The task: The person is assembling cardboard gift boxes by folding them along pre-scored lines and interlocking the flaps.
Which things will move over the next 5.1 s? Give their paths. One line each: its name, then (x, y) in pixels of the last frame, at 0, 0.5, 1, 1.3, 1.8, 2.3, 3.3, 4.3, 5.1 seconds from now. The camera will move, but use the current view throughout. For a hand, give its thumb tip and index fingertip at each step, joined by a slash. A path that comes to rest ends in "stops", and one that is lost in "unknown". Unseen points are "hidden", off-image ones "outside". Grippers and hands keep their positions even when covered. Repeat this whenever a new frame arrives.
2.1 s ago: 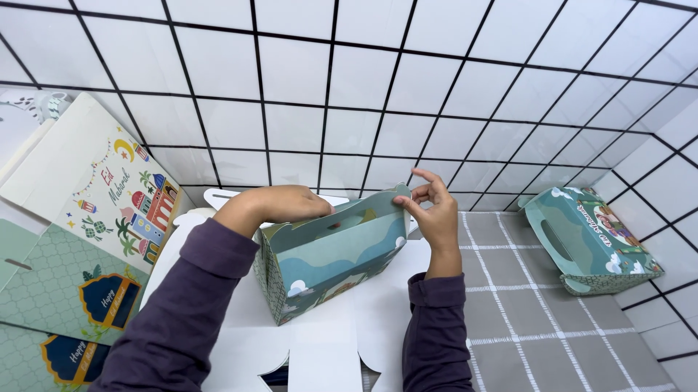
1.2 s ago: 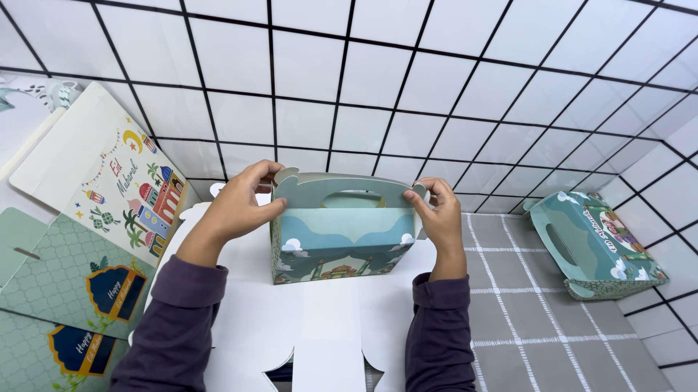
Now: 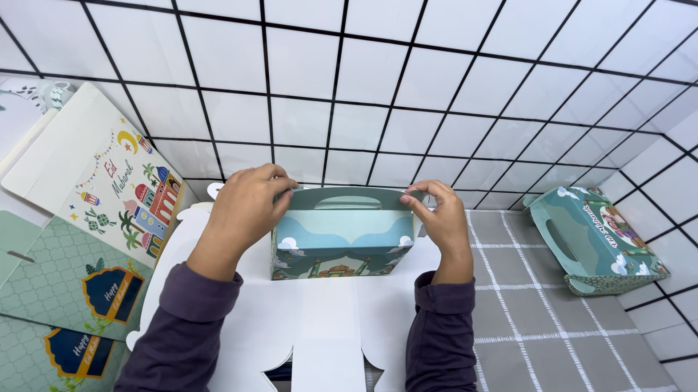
teal printed gift box with handle: (342, 233) (341, 231) (341, 232) (341, 232) (347, 233) (368, 243) (370, 246) stops
left hand: (289, 194)/(293, 185) (285, 191)/(297, 179) (292, 197)/(303, 189) (292, 196)/(302, 190) (300, 197)/(312, 187) (312, 212)/(315, 174) (315, 215)/(317, 209) (329, 228)/(331, 218) (329, 228)/(336, 214)
right hand: (401, 196)/(407, 194) (400, 196)/(405, 191) (378, 193)/(381, 188) (377, 198)/(376, 192) (344, 198)/(348, 187) (330, 210)/(331, 209) (334, 214)/(333, 213) (344, 226)/(332, 203) (341, 227)/(336, 210)

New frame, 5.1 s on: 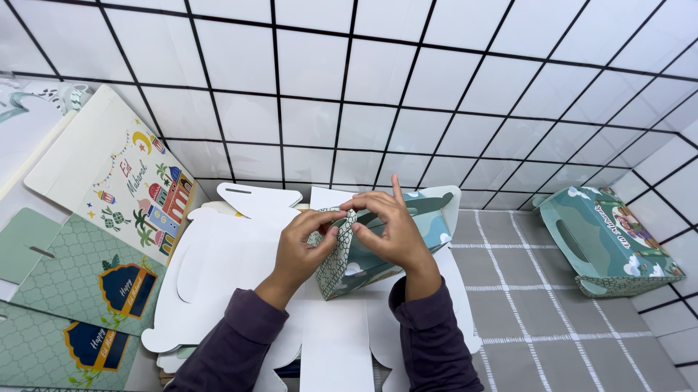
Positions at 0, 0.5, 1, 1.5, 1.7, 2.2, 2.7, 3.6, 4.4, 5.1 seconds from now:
teal printed gift box with handle: (382, 243) (382, 242) (385, 242) (345, 240) (324, 229) (310, 227) (303, 225) (310, 213) stops
left hand: (336, 227)/(343, 213) (336, 226)/(341, 215) (336, 227)/(334, 226) (285, 199)/(284, 195) (253, 189)/(253, 184) (282, 199)/(276, 172) (355, 226)/(360, 197) (367, 245)/(353, 207) (354, 234)/(353, 212) (354, 236)/(354, 215)
right hand: (349, 226)/(344, 209) (349, 221)/(344, 210) (348, 209)/(343, 209) (415, 197)/(397, 184) (456, 186)/(434, 178) (383, 215)/(388, 185) (380, 224)/(386, 187) (370, 219)/(373, 216) (364, 215)/(363, 213) (363, 218)/(361, 219)

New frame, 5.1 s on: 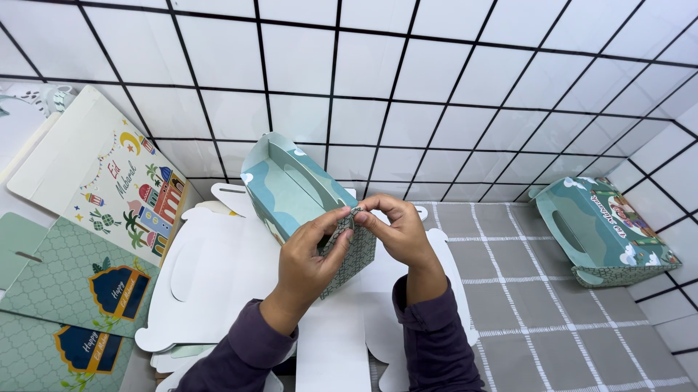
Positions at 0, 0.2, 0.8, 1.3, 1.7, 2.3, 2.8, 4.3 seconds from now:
teal printed gift box with handle: (305, 210) (306, 210) (307, 211) (305, 211) (306, 210) (306, 210) (307, 208) (341, 213)
left hand: (345, 232)/(345, 211) (347, 232)/(345, 208) (357, 238)/(350, 207) (349, 235)/(342, 216) (347, 235)/(342, 223) (350, 228)/(341, 218) (352, 232)/(341, 206) (319, 217)/(249, 193)
right hand: (354, 213)/(352, 214) (356, 214)/(352, 215) (357, 213)/(355, 215) (351, 217)/(350, 215) (351, 217)/(349, 216) (357, 225)/(359, 226) (373, 206)/(366, 210) (418, 181)/(415, 181)

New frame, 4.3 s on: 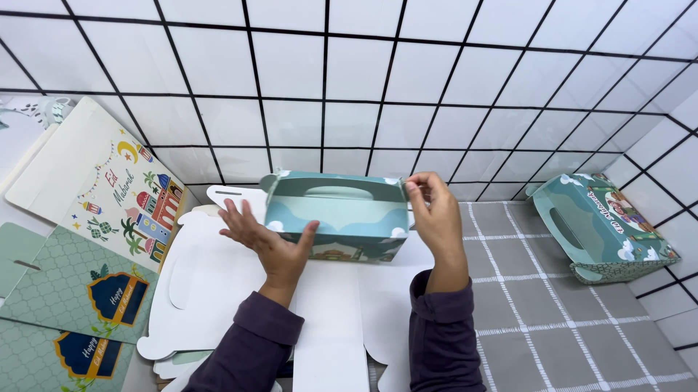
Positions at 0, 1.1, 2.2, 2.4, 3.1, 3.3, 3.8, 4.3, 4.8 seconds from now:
teal printed gift box with handle: (336, 216) (367, 220) (461, 213) (555, 205) (652, 200) stops
left hand: (314, 221)/(244, 199) (339, 233)/(314, 200) (337, 250)/(325, 224) (337, 248)/(325, 225) (335, 248)/(325, 227) (334, 248)/(324, 227) (336, 248)/(325, 228) (336, 248)/(326, 227) (320, 233)/(311, 219)
right hand: (410, 182)/(408, 183) (395, 190)/(408, 167) (415, 235)/(425, 225) (491, 214)/(506, 209) (581, 194)/(595, 193) (583, 189)/(600, 185) (557, 202)/(582, 184) (545, 220)/(575, 197) (425, 220)/(438, 206)

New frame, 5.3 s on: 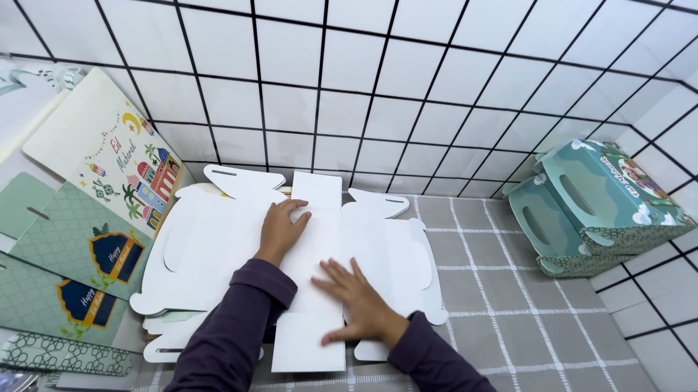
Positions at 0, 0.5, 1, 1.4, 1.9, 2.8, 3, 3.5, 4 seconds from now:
left hand: (308, 213)/(307, 205) (287, 250)/(287, 252) (262, 273)/(253, 251) (243, 271)/(223, 247) (271, 287)/(259, 255) (280, 294)/(265, 252) stops
right hand: (322, 345)/(310, 278) (334, 357)/(324, 292) (338, 361)/(328, 294) (346, 351)/(337, 283) (338, 388)/(314, 311) (325, 272)/(333, 237) (313, 228)/(326, 201) (322, 191)/(344, 181) (326, 192)/(346, 181)

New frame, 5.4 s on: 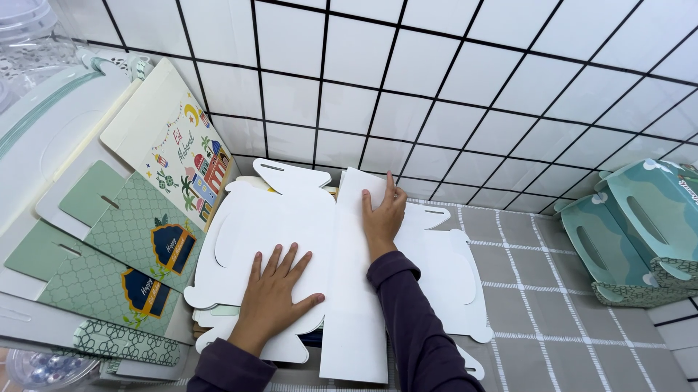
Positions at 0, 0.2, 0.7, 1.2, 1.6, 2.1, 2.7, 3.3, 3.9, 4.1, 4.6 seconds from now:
right hand: (367, 191)/(390, 172) (366, 190)/(383, 176) (358, 196)/(368, 196) (366, 198)/(368, 195) (360, 189)/(366, 180) (347, 187)/(356, 198) (343, 202)/(350, 216) (331, 204)/(339, 191) (310, 186)/(319, 163) (314, 182)/(318, 165) (309, 193)/(314, 188)

